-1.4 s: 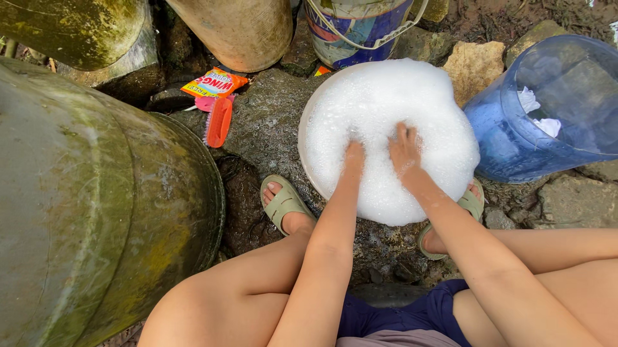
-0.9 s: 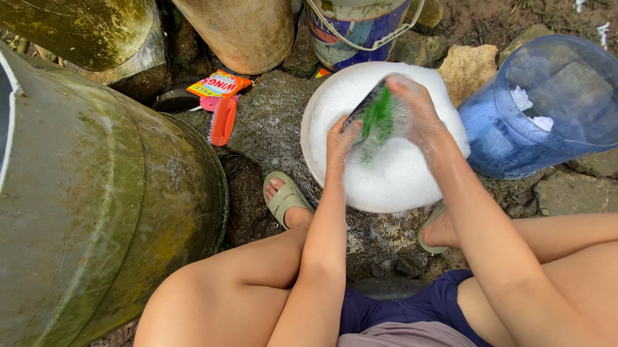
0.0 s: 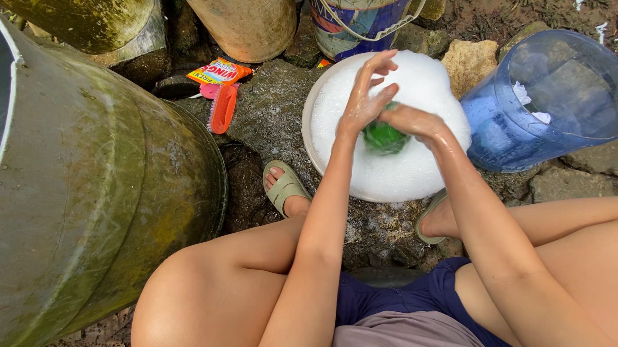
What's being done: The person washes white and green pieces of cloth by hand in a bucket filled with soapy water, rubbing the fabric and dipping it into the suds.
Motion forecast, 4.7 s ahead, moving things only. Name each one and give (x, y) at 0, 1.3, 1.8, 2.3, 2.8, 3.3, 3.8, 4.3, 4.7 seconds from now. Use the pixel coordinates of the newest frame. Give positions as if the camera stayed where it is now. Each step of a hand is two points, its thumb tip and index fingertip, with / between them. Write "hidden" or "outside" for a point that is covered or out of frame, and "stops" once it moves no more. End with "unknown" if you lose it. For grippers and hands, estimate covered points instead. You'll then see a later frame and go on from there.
green cloth with dark trim: (384, 134) (387, 99) (378, 114) (405, 90) (374, 126) (372, 107) (379, 91) (381, 122) (370, 96)
left hand: (392, 90)/(389, 74) (358, 112)/(360, 96) (350, 101)/(357, 107) (397, 91)/(394, 79) (419, 85)/(422, 95) (367, 100)/(356, 76) (353, 102)/(354, 85) (369, 78)/(375, 88) (364, 117)/(359, 106)
right hand: (373, 121)/(388, 121) (428, 67)/(412, 76) (388, 96)/(391, 96) (385, 102)/(389, 105) (398, 96)/(389, 98) (384, 79)/(385, 108) (435, 57)/(409, 62) (387, 93)/(379, 93) (415, 71)/(385, 85)

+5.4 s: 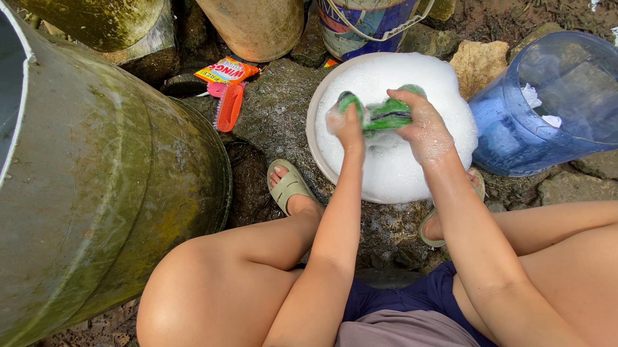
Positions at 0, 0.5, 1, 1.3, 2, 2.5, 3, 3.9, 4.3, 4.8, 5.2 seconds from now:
green cloth with dark trim: (382, 115) (398, 104) (385, 100) (372, 126) (384, 109) (388, 108) (387, 112) (382, 104) (374, 109) (382, 97) (385, 115)
left hand: (359, 101)/(354, 96) (399, 102)/(399, 80) (366, 86)/(370, 79) (394, 78)/(403, 90) (351, 100)/(343, 92) (397, 99)/(400, 89) (368, 103)/(366, 100) (359, 97)/(359, 85) (399, 86)/(398, 91) (376, 121)/(367, 108) (430, 90)/(431, 82)
right hand: (397, 93)/(395, 93) (371, 128)/(383, 110) (406, 71)/(398, 78) (394, 94)/(386, 96) (406, 70)/(385, 82) (412, 86)/(403, 92) (402, 98)/(407, 95) (422, 74)/(407, 80) (390, 102)/(382, 103) (399, 90)/(401, 82) (418, 86)/(408, 88)

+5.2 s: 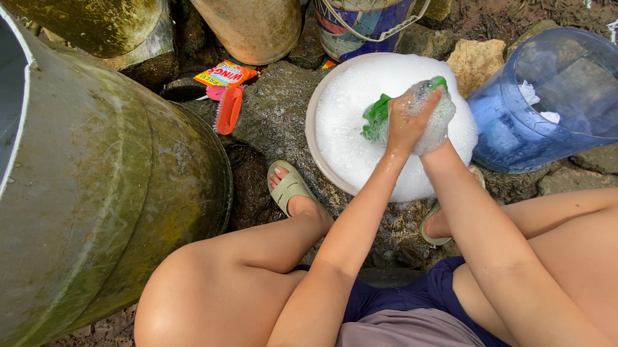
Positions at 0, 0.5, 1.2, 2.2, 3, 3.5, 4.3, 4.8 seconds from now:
green cloth with dark trim: (384, 116) (368, 117) (397, 108) (385, 87) (380, 110) (371, 117) (395, 108) (384, 114)
left hand: (428, 90)/(429, 82) (347, 95)/(346, 93) (392, 96)/(393, 85) (374, 117)/(381, 114) (377, 116)/(363, 93) (422, 83)/(420, 93) (384, 107)/(374, 90) (364, 80)/(353, 84)
right hand: (417, 86)/(407, 88) (397, 101)/(402, 113) (420, 82)/(404, 91) (407, 74)/(390, 71) (390, 88)/(396, 92) (400, 99)/(389, 100) (430, 60)/(401, 76) (402, 112)/(415, 100)

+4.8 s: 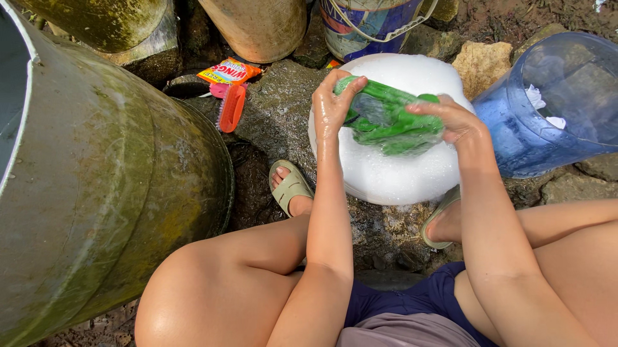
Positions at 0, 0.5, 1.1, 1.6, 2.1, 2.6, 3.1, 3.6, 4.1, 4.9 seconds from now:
green cloth with dark trim: (391, 116) (396, 122) (383, 112) (388, 124) (400, 107) (396, 122) (380, 109) (396, 87) (390, 116) (391, 92)
left hand: (372, 81)/(360, 84) (399, 124)/(400, 119) (383, 134)/(374, 96) (456, 91)/(455, 94) (381, 103)/(368, 98) (435, 94)/(429, 94) (353, 91)/(359, 91) (375, 102)/(369, 85) (384, 77)/(392, 93) (355, 114)/(353, 96)
right hand: (409, 114)/(422, 102) (396, 106)/(392, 107) (388, 104)/(388, 102) (407, 103)/(408, 97) (423, 73)/(408, 84) (416, 104)/(406, 95) (413, 88)/(406, 84) (420, 57)/(418, 63) (401, 91)/(386, 93) (438, 57)/(421, 60)

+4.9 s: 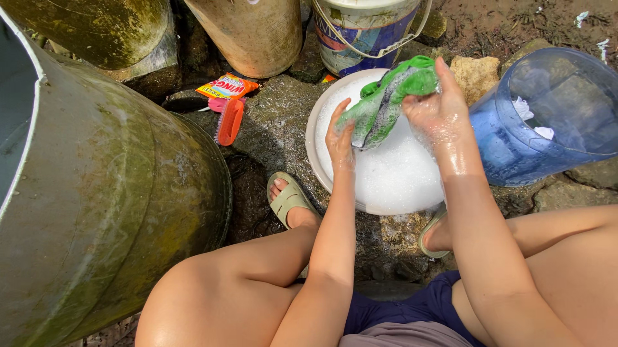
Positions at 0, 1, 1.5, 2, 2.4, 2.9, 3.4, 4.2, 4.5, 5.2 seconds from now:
green cloth with dark trim: (386, 99) (399, 95) (393, 126) (379, 116) (389, 113) (382, 134) (389, 89) (381, 119) (368, 100) (377, 116)
left hand: (352, 121)/(349, 104) (384, 113)/(381, 100) (426, 99)/(429, 96) (312, 91)/(312, 106) (388, 137)/(375, 108) (418, 96)/(414, 99) (402, 100)/(397, 74) (370, 85)/(372, 95) (361, 108)/(345, 82) (393, 96)/(386, 87)
right hand: (431, 66)/(414, 68) (426, 84)/(404, 91) (409, 100)/(399, 97) (376, 147)/(401, 131) (395, 102)/(393, 94) (407, 97)/(396, 108) (367, 118)/(371, 109) (404, 81)/(385, 89) (401, 65)/(366, 78) (381, 110)/(383, 99)

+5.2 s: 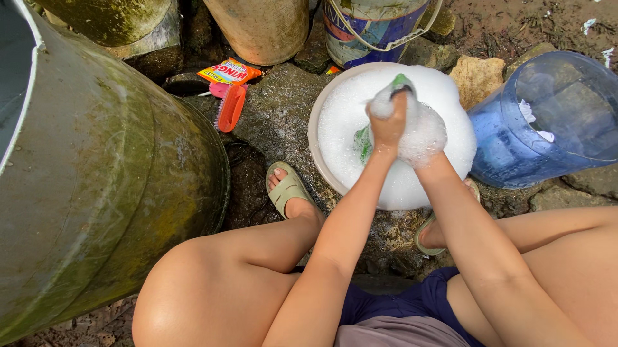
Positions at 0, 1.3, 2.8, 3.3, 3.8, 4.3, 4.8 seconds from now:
green cloth with dark trim: (386, 116) (393, 124) (394, 135) (388, 125) (393, 115) (405, 113) (382, 104)
left hand: (404, 96)/(398, 87) (435, 86)/(433, 110) (406, 88)/(407, 100) (384, 79)/(378, 94) (367, 108)/(366, 102) (406, 84)/(405, 101) (385, 134)/(355, 108)
right hand: (392, 110)/(394, 99) (414, 103)/(398, 99) (400, 106)/(391, 109) (385, 129)/(398, 130) (445, 84)/(433, 88) (406, 105)/(397, 104) (417, 77)/(395, 82)

